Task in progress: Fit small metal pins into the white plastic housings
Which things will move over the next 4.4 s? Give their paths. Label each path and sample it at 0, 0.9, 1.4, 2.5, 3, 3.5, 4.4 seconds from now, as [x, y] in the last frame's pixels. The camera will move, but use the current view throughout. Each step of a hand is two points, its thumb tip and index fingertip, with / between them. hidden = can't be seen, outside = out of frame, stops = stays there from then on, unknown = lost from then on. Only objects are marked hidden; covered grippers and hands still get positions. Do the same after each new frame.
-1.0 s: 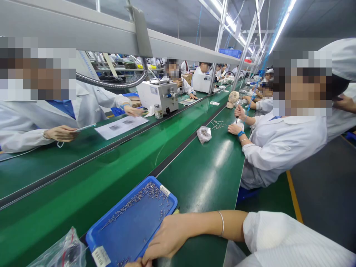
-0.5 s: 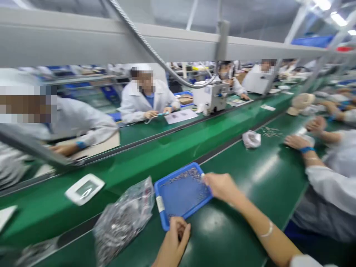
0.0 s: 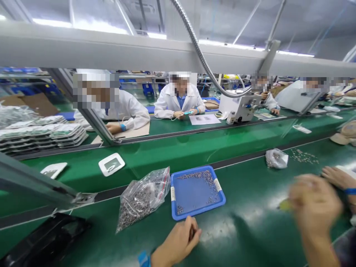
white plastic housing: hidden [256, 203] [256, 203] [216, 240] stops
yellow-handled pin tool: hidden hidden [239, 236] outside hidden hidden outside
left hand: [198, 228]/[195, 232] [190, 228]/[191, 239] [192, 231]/[194, 238] [203, 259]/[202, 221] [206, 254]/[208, 222] [203, 261]/[207, 221] outside/[207, 225]

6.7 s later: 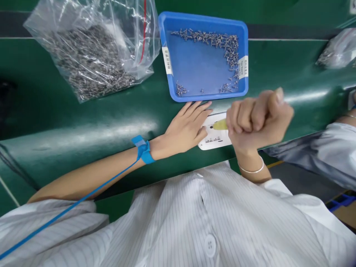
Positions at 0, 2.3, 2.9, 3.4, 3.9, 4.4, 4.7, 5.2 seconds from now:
white plastic housing: [217, 131] outside outside outside outside outside outside hidden
white plastic housing: hidden [298, 108] hidden hidden hidden [215, 123] [219, 124] [219, 125]
yellow-handled pin tool: [221, 125] [249, 95] hidden hidden hidden hidden hidden hidden
left hand: [206, 128]/[212, 112] [213, 73]/[204, 40] [212, 116]/[205, 108] unknown
right hand: [239, 103]/[234, 136] [214, 79]/[207, 70] [218, 111]/[204, 110] unknown

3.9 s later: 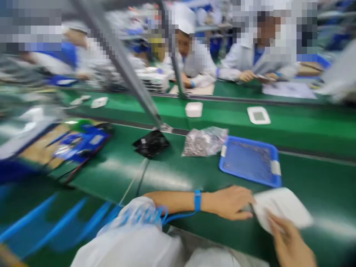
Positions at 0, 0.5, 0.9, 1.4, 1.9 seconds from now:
white plastic housing: hidden [255, 204] [261, 209] [262, 210] [260, 212]
left hand: [254, 218]/[259, 209] [253, 209]/[253, 186] [249, 212]/[250, 187] [246, 211]/[251, 187] [244, 197]/[250, 186]

